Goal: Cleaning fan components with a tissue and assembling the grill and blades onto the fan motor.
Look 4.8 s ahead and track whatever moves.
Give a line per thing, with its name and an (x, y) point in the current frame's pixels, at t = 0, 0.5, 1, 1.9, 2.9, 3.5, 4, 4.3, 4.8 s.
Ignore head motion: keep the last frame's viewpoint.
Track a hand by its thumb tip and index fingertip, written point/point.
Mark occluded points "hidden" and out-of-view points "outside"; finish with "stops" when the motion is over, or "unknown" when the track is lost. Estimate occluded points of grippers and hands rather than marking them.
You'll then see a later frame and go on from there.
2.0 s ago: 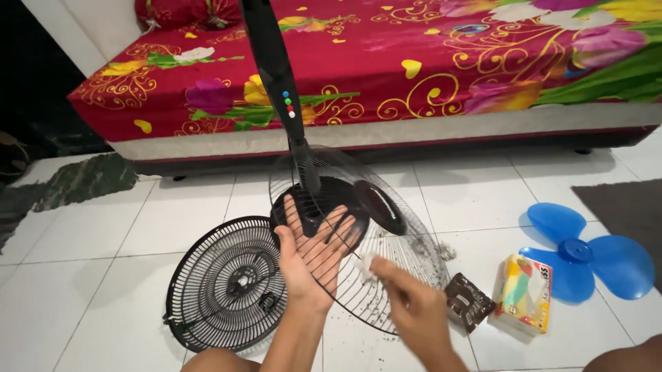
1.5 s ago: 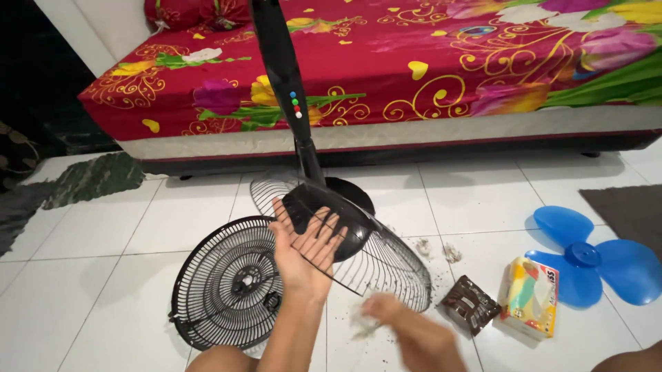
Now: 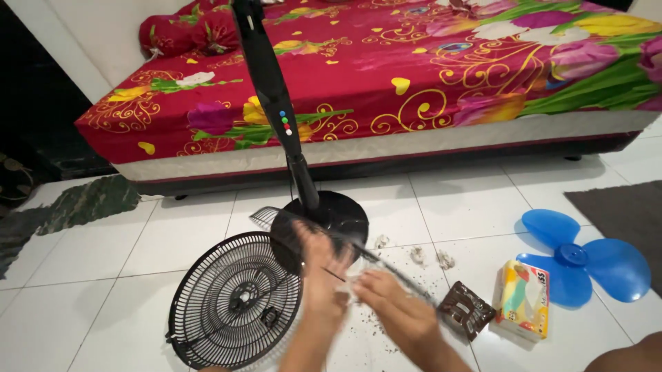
wire front fan grill with black center cap: (346, 253) (344, 258) (358, 246) (369, 238) (369, 232) (342, 241) (326, 253) (342, 254) (356, 241)
crumpled white tissue: (352, 288) (392, 240) (352, 255) (386, 219) (382, 215) (358, 298) (356, 264) (369, 237) (347, 256)
left hand: (288, 229)/(307, 225) (303, 240)/(331, 222) (288, 242)/(303, 217) (280, 230)/(299, 204) (265, 235)/(287, 206) (245, 234)/(262, 209) (330, 237)/(320, 220) (300, 236)/(309, 214) (274, 239)/(297, 209)
right hand: (369, 297)/(359, 289) (398, 243)/(394, 226) (363, 279)/(354, 259) (400, 236)/(393, 226) (398, 229)/(389, 214) (369, 320)/(357, 305) (348, 282)/(352, 259) (379, 251)/(370, 244) (362, 278)/(345, 255)

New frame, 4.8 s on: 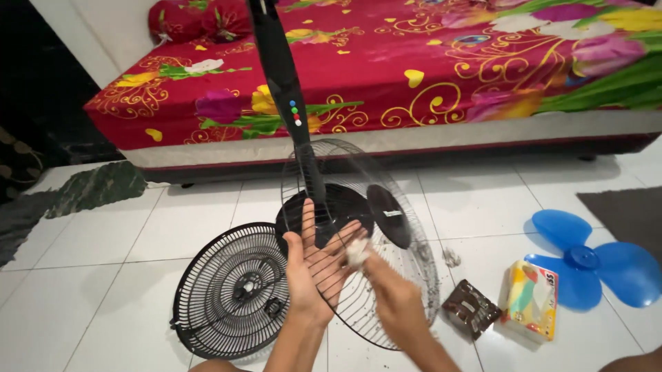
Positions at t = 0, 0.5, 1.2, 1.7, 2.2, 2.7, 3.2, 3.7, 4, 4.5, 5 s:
wire front fan grill with black center cap: (367, 238) (363, 223) (358, 219) (383, 222) (370, 231) (384, 208) (371, 240) (376, 238) (383, 241) (359, 234) (347, 212)
crumpled white tissue: (357, 252) (403, 233) (369, 308) (433, 169) (369, 213) (448, 164) (371, 200) (433, 185) (441, 176) (433, 190) (456, 187)
left hand: (283, 232)/(307, 202) (257, 227)/(284, 194) (252, 230)/(274, 200) (267, 229)/(296, 200) (258, 233)/(289, 207) (268, 236)/(303, 210) (262, 237)/(300, 210) (258, 239)/(298, 214) (265, 239)/(303, 216) (318, 231)/(332, 233) (328, 200)/(331, 199)
right hand: (372, 275)/(355, 251) (416, 257)/(407, 241) (393, 327)/(368, 310) (431, 184)/(426, 169) (381, 238)/(366, 218) (442, 183)/(440, 156) (378, 224)/(368, 210) (436, 205)/(426, 192) (441, 194)/(435, 188) (439, 193)/(432, 176) (442, 176)/(442, 180)

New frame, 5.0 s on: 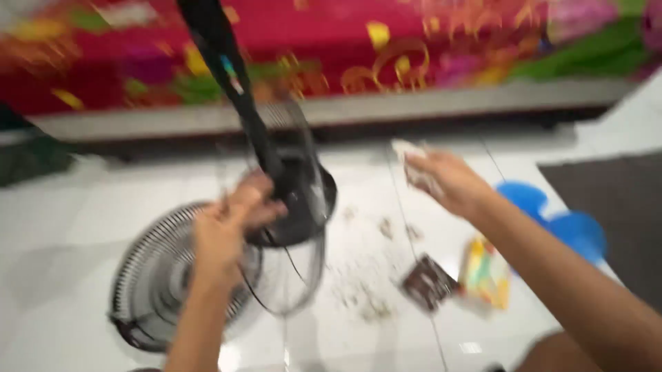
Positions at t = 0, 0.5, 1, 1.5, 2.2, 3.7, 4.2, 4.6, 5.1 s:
wire front fan grill with black center cap: (284, 202) (286, 183) (305, 194) (334, 203) (381, 179) (420, 246) (396, 236) (362, 226) (349, 219)
crumpled white tissue: (416, 165) (413, 177) (422, 181) (407, 211) (486, 200) (358, 192) (306, 164) (289, 171) (305, 195)
left hand: (259, 188)/(265, 187) (273, 194)/(274, 186) (298, 219)/(303, 209) (336, 247)/(333, 231) (264, 240)/(230, 192) (319, 289)/(304, 219) (287, 278)/(276, 207) (268, 271)/(255, 203) (246, 265)/(229, 199)
right hand: (400, 154)/(402, 157) (413, 160)/(404, 167) (418, 160)/(429, 172) (409, 163)/(396, 185) (491, 193)/(463, 177) (386, 213)/(356, 192) (295, 178)/(299, 182) (294, 187)/(282, 163) (312, 205)/(306, 191)

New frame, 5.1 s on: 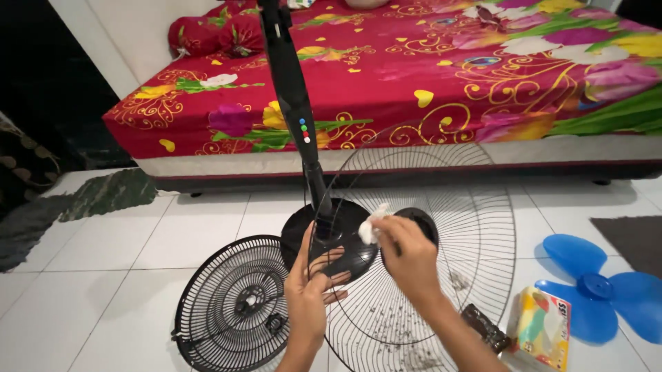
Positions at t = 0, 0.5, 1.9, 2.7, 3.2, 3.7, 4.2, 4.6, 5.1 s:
wire front fan grill with black center cap: (412, 248) (404, 233) (370, 195) (356, 189) (364, 193) (360, 194) (386, 216) (393, 230) (420, 227)
crumpled white tissue: (371, 226) (348, 242) (330, 273) (371, 279) (384, 271) (348, 317) (447, 202) (461, 199) (479, 197)
left hand: (324, 281)/(310, 226) (338, 278)/(310, 226) (269, 252)/(261, 229) (256, 248)/(247, 222) (257, 246)/(251, 221) (258, 246)/(250, 219) (287, 251)/(278, 222) (289, 255)/(285, 225) (305, 246)/(304, 219)
right hand: (376, 236)/(373, 223) (351, 260)/(346, 242) (346, 294)/(329, 270) (380, 304)/(366, 280) (400, 279)/(386, 263) (373, 327)/(350, 322) (464, 224)/(456, 202) (475, 234)/(458, 206) (481, 222)/(478, 207)

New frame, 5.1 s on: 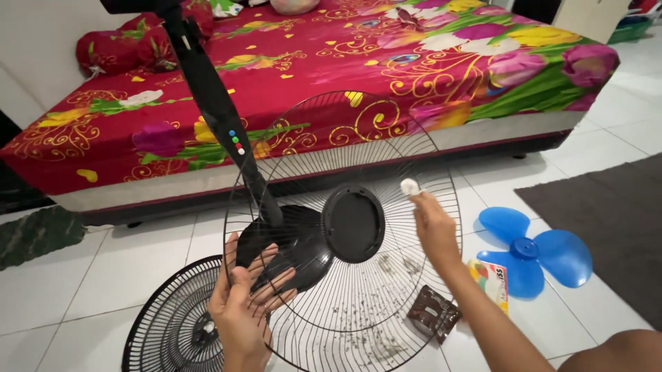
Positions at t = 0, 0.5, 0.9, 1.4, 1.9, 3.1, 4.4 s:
wire front fan grill with black center cap: (352, 225) (341, 226) (331, 218) (328, 211) (314, 207) (288, 246) (212, 278)
crumpled white tissue: (410, 187) (410, 189) (388, 224) (373, 247) (400, 206) (415, 259) hidden
left hand: (237, 264)/(236, 236) (231, 262)/(228, 238) (213, 272)/(212, 243) (203, 274)/(201, 246) (190, 271)/(188, 241) (207, 274)/(184, 249) (88, 329)/(71, 305)
right hand: (414, 210)/(410, 197) (419, 213)/(414, 200) (381, 246)/(387, 249) (359, 253)/(361, 251) (404, 216)/(402, 217) (421, 245)/(418, 251) (421, 237)/(425, 252)

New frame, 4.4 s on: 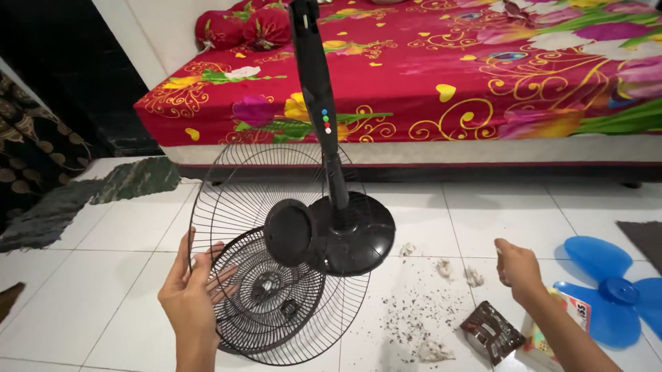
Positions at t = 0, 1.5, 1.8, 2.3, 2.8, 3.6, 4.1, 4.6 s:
wire front fan grill with black center cap: (288, 240) (284, 266) (269, 275) (271, 278) (271, 278) (271, 278) (261, 267) (228, 231)
black plastic rear fan grill: (264, 288) (264, 288) (264, 288) (264, 288) (264, 288) (264, 288) (231, 284) (201, 280)
left hand: (202, 253)/(190, 232) (218, 279)/(197, 280) (234, 286)/(211, 277) (279, 257)/(266, 243) (342, 243)/(337, 226) (211, 294)/(205, 286) unknown
right hand: (498, 247)/(501, 263) (353, 290)/(349, 292) (316, 294)/(316, 292) (322, 293)/(332, 287) (466, 229)/(467, 227) (346, 280)/(350, 286) (321, 276)/(325, 277) (305, 243)/(309, 245)

